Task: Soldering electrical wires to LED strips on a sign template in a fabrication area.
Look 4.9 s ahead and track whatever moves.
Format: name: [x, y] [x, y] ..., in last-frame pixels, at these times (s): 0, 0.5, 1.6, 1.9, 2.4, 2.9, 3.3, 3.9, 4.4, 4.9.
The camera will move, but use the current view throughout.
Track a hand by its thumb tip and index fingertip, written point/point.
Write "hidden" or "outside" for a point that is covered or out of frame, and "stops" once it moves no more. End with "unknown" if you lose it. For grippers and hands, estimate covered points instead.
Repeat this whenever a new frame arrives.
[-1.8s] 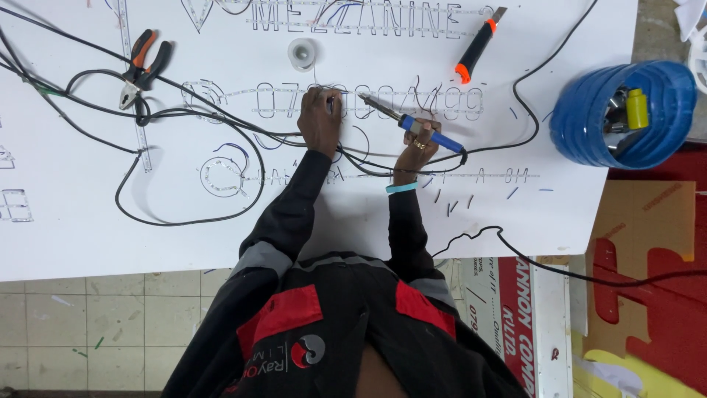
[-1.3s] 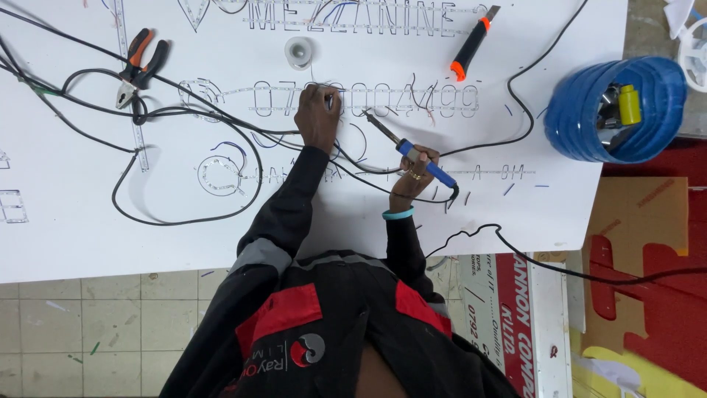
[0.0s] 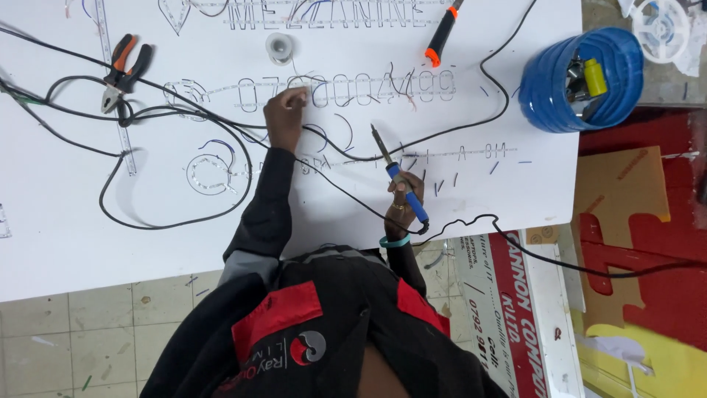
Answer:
blue-handled soldering iron: [394, 171] [384, 161] [371, 188] [393, 164] [337, 184] [354, 173] [411, 159] [407, 170] [415, 175] [404, 160]
white spool of solder wire: [281, 48] [281, 48] [281, 48] [281, 48] [281, 48] [281, 48] [281, 48] [281, 48] [263, 63] [271, 140]
left hand: [302, 92]/[308, 90] [298, 201]/[292, 207] [259, 159]/[253, 152] [256, 147]/[251, 147] [208, 176]/[206, 176] [292, 159]/[295, 159] [346, 195]/[346, 188] [298, 125]/[294, 121] [277, 62]/[262, 45] [282, 146]/[265, 118]
right hand: [404, 182]/[401, 174] [380, 179]/[381, 165] [361, 199]/[363, 196] [368, 184]/[380, 175] [325, 222]/[335, 195] [333, 200]/[350, 183] [413, 171]/[416, 163] [404, 181]/[409, 173] [413, 187]/[415, 181] [414, 176]/[412, 164]

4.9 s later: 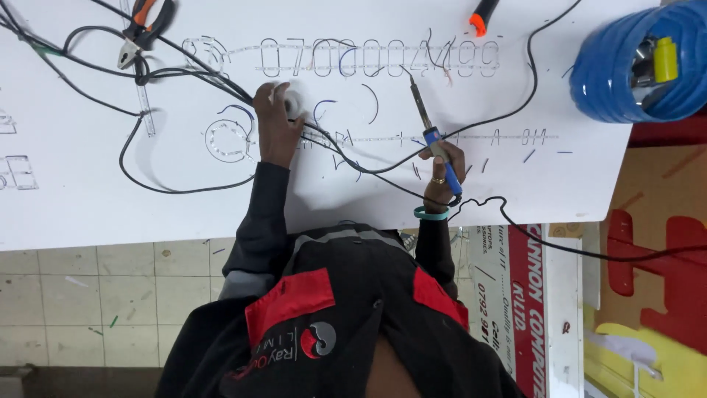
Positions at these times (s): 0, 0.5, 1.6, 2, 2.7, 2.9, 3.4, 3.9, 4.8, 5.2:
blue-handled soldering iron: [432, 137] [433, 160] [400, 179] stops
white spool of solder wire: [291, 104] hidden [314, 125] stops
left hand: [302, 112]/[286, 80] [334, 117]/[336, 117] [366, 138]/[361, 138] stops
right hand: [441, 155]/[440, 142] [439, 165]/[443, 163] [406, 182]/[409, 184] stops

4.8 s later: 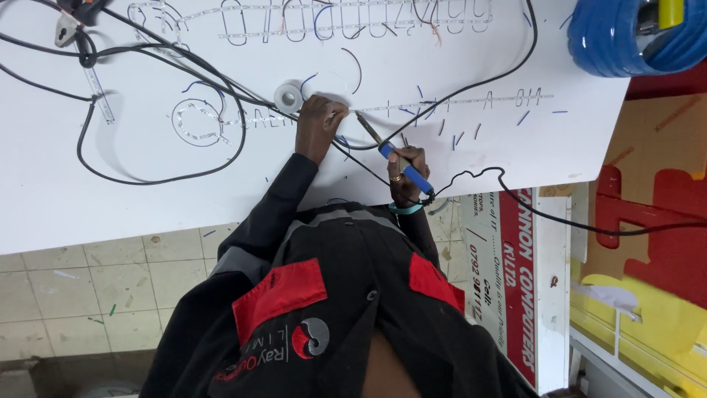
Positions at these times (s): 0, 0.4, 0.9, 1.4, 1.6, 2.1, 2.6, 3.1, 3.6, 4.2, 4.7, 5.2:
blue-handled soldering iron: [387, 150] [387, 149] [386, 149] [387, 149] [390, 148] [388, 149] [387, 150] [387, 151] [387, 151] [388, 150] [400, 148] [397, 121]
left hand: [349, 110]/[346, 109] [350, 110]/[346, 108] [349, 112]/[346, 110] [350, 110]/[346, 109] [349, 112]/[346, 107] [345, 109]/[343, 109] [348, 110]/[345, 111] [350, 113]/[346, 113] [350, 113]/[347, 113] [351, 112]/[346, 111] [335, 131]/[329, 116] [308, 120]/[303, 115]
right hand: [393, 153]/[397, 155] [394, 151]/[398, 154] [394, 152]/[397, 154] [396, 150]/[399, 152] [397, 153]/[399, 154] [397, 152]/[399, 153] [397, 153]/[399, 153] [393, 156]/[397, 157] [395, 156]/[397, 157] [395, 154]/[398, 155] [405, 156]/[406, 155] [398, 133]/[404, 128]

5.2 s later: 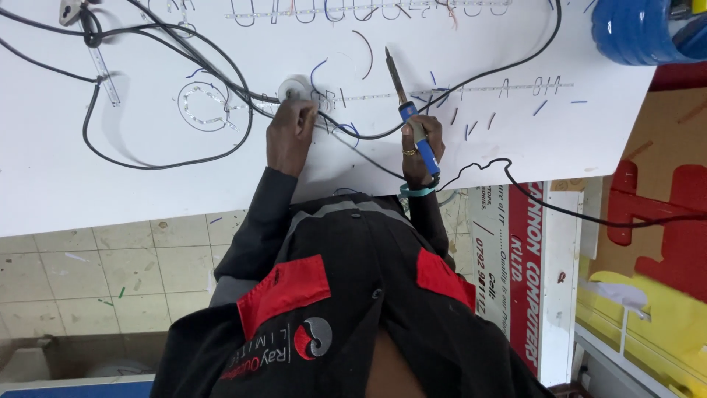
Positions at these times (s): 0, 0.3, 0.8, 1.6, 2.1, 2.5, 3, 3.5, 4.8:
blue-handled soldering iron: [408, 112] [416, 122] [413, 126] [369, 128] [381, 124] [380, 129] [387, 125] [375, 121] [395, 148]
short blue and white wire: [315, 70] [327, 98] [350, 151] [353, 149] [357, 148] [360, 151] [362, 151] [355, 144] [333, 157]
left hand: [315, 110]/[311, 104] [323, 71]/[313, 62] [373, 147]/[379, 145] [349, 154]/[353, 149] [359, 149]/[361, 137] [354, 150]/[367, 150] [355, 148]/[374, 149] [357, 149]/[357, 148] [340, 147]/[341, 145]
right hand: [408, 124]/[414, 120] [418, 134]/[425, 127] [386, 144]/[398, 140] [361, 145]/[359, 148] [370, 144]/[369, 147] [369, 146]/[368, 152] [375, 139]/[378, 149] [364, 142]/[367, 148] [417, 140]/[405, 143]

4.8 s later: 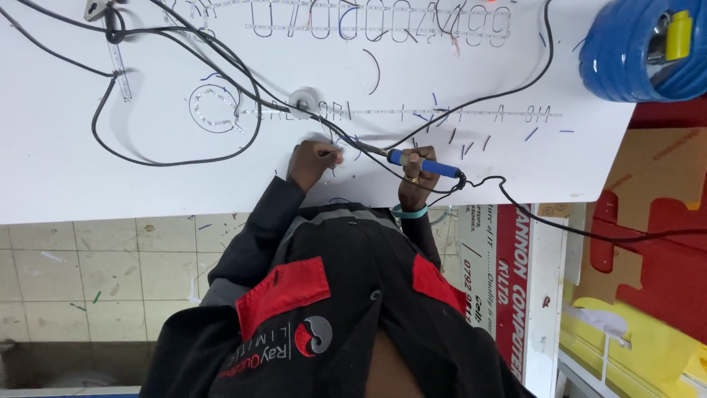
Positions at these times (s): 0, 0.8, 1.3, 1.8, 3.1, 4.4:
blue-handled soldering iron: [395, 157] [390, 157] [389, 157] [390, 158] [425, 136] [400, 151]
short blue and white wire: [334, 164] [337, 166] [340, 169] [339, 170] [337, 126] [357, 140]
left hand: [342, 154]/[342, 152] [343, 153]/[344, 150] [341, 153]/[343, 151] [344, 155]/[344, 157] [325, 117]/[336, 114] [359, 115]/[357, 118]
right hand: [417, 150]/[406, 153] [413, 152]/[400, 154] [410, 152]/[399, 155] [412, 152]/[401, 153] [430, 146]/[427, 141] [410, 153]/[406, 154]

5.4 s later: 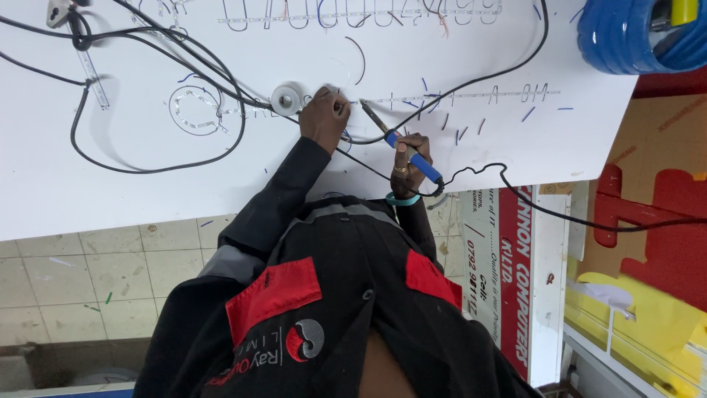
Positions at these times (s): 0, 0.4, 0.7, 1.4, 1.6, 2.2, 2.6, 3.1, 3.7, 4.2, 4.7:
blue-handled soldering iron: [392, 138] [394, 137] [394, 137] [394, 137] [395, 137] [411, 133] [419, 136] [396, 145] [370, 158] [365, 169] [370, 159]
short blue and white wire: [347, 134] [346, 133] [347, 134] [345, 132] [345, 132] [339, 117] stops
short dark red wire: hidden hidden hidden hidden hidden hidden hidden [335, 142] [342, 156] [338, 155] [335, 149]
left hand: [347, 104]/[345, 109] [347, 105]/[344, 109] [346, 105]/[344, 107] [347, 104]/[344, 106] [346, 104]/[344, 106] [303, 11]/[303, 19] unknown
right hand: [404, 142]/[399, 142] [406, 142]/[401, 142] [406, 141]/[401, 142] [406, 143]/[401, 142] [407, 142]/[402, 141] [418, 141]/[417, 137] [431, 129]/[431, 123] [406, 156]/[402, 153] [379, 163]/[377, 162] [375, 177]/[372, 174] [374, 171]/[373, 165]

